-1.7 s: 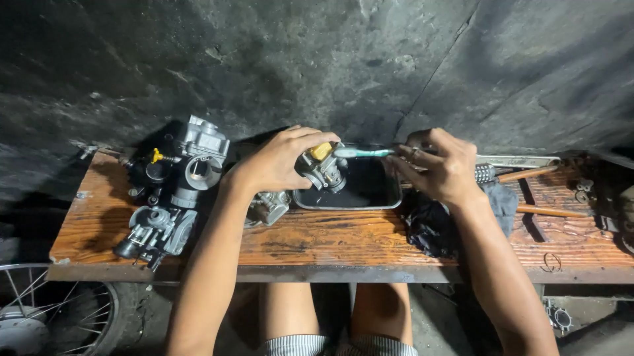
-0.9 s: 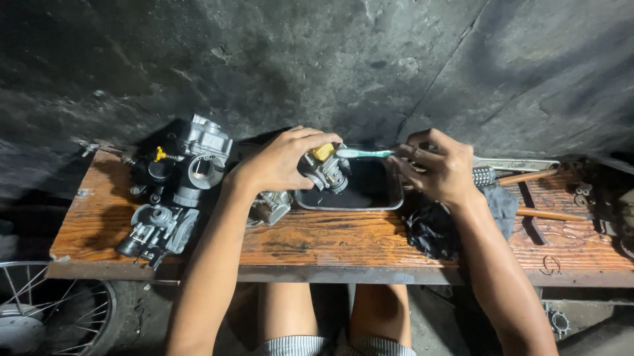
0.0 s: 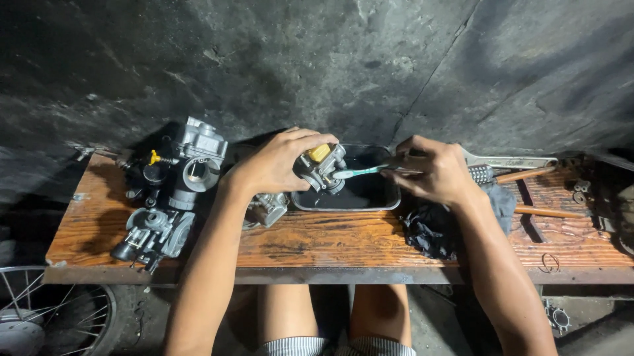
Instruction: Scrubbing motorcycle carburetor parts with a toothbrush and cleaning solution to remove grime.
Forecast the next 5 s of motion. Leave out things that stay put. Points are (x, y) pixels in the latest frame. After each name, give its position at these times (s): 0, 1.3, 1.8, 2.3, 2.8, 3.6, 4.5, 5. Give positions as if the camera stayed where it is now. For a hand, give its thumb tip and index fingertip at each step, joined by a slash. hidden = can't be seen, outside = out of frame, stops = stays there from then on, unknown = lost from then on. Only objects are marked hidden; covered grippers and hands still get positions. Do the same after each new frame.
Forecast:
teal and white toothbrush: (367, 171) (359, 181) (360, 180) (370, 175) (373, 173) (370, 157) (366, 156) (351, 177)
right hand: (387, 172)/(394, 168) (377, 181)/(385, 178) (375, 179)/(395, 182) (394, 175)/(399, 171) (395, 175)/(396, 168) (396, 160)/(402, 158) (386, 161)/(391, 156) (373, 171)/(383, 170)

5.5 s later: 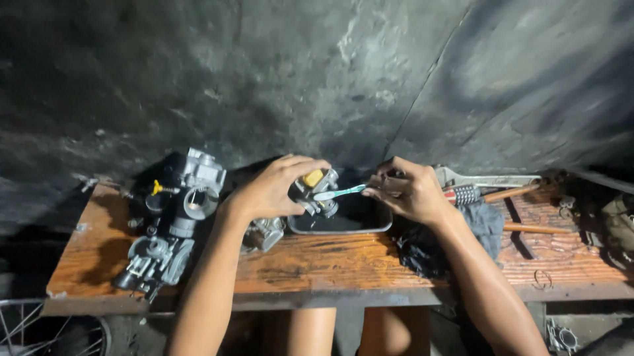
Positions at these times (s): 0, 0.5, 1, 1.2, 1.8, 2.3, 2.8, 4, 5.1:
teal and white toothbrush: (348, 191) (351, 185) (357, 187) (356, 187) (361, 180) (358, 194) (358, 187) (356, 189) (342, 204)
right hand: (368, 189)/(373, 186) (370, 188)/(374, 182) (375, 190)/(379, 185) (376, 190)/(381, 188) (380, 180)/(382, 173) (374, 194)/(376, 188) (378, 190)/(380, 185) (377, 192)/(380, 189) (356, 203)/(360, 200)

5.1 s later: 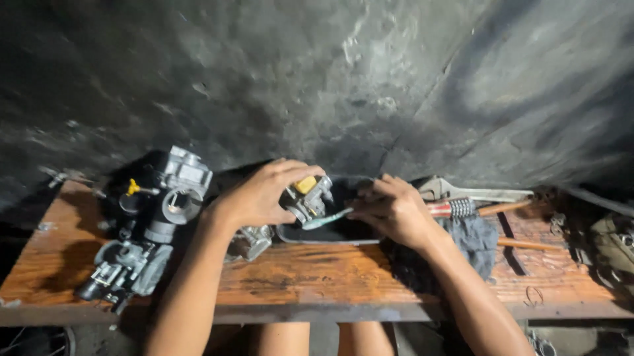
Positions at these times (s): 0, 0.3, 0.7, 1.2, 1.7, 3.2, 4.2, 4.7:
metal carburetor body with yellow floats: (308, 199) (309, 198) (309, 199) (309, 198) (309, 199) (317, 203) stops
teal and white toothbrush: (335, 217) (358, 203) (351, 196) (350, 201) (352, 205) (367, 190) (361, 207) (358, 201)
left hand: (292, 217)/(323, 169) (291, 217)/(322, 170) (291, 217)/(321, 170) (292, 218)/(321, 169) (292, 219)/(321, 170) (307, 214)/(327, 189) (297, 202)/(335, 177) (293, 203)/(332, 170)
right hand: (349, 215)/(354, 212) (375, 202)/(378, 195) (371, 197)/(373, 191) (369, 202)/(372, 198) (369, 206)/(371, 202) (387, 194)/(388, 187) (379, 205)/(384, 199) (376, 200)/(381, 194)

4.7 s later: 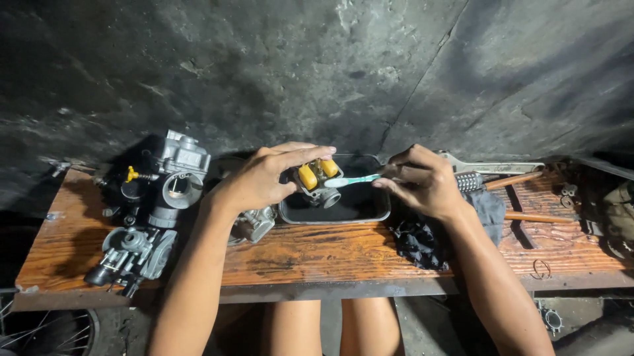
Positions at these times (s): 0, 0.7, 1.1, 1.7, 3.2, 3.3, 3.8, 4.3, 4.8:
teal and white toothbrush: (359, 179) (363, 168) (340, 180) (352, 171) (353, 186) (350, 188) (352, 179) (355, 179) (358, 178)
right hand: (377, 178)/(383, 172) (383, 173)/(386, 167) (361, 184)/(365, 176) (373, 176)/(375, 169) (376, 181)/(375, 174) (370, 182)/(369, 174) (374, 179)/(373, 169) stops

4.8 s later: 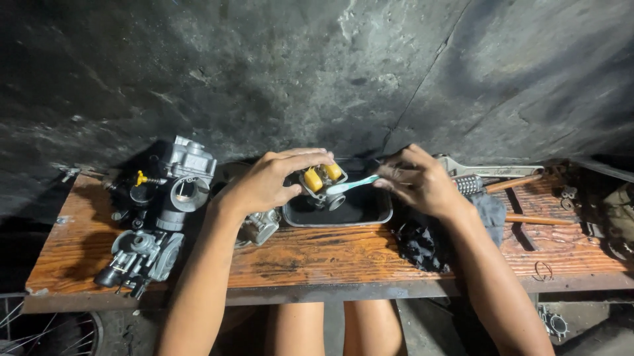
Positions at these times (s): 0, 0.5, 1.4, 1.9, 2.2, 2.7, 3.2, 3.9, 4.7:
teal and white toothbrush: (360, 182) (360, 184) (368, 169) (369, 176) (368, 167) (365, 174) (364, 182) (363, 186) (363, 187)
left hand: (299, 188)/(332, 160) (289, 175)/(328, 160) (315, 183)/(331, 167) (316, 199)/(328, 170) (309, 201)/(332, 172) (306, 202)/(332, 161) (301, 204)/(329, 159) stops
right hand: (378, 182)/(377, 174) (376, 186)/(376, 176) (386, 174)/(388, 168) (386, 180)/(386, 171) (389, 173)/(390, 165) (382, 180)/(384, 173) (382, 187)/(384, 179) (384, 192)/(385, 185) (379, 188)/(383, 183)

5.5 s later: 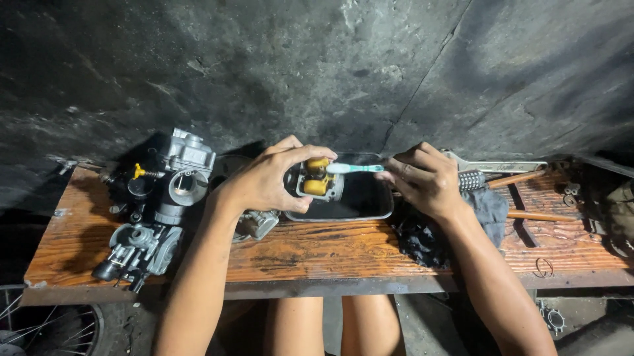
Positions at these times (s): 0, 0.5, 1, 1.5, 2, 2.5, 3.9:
teal and white toothbrush: (363, 168) (365, 173) (358, 175) (370, 166) (364, 187) (366, 189) (372, 161)
left hand: (306, 206)/(329, 156) (313, 207)/(332, 148) (316, 203)/(329, 147) (320, 204)/(328, 147) (314, 206)/(329, 148) (316, 201)/(324, 145) (305, 205)/(323, 153)
right hand: (384, 171)/(387, 166) (390, 173)/(392, 170) (383, 177)/(387, 172) (391, 168)/(392, 162) (382, 186)/(386, 180) (384, 188)/(389, 182) (391, 165)/(394, 159)

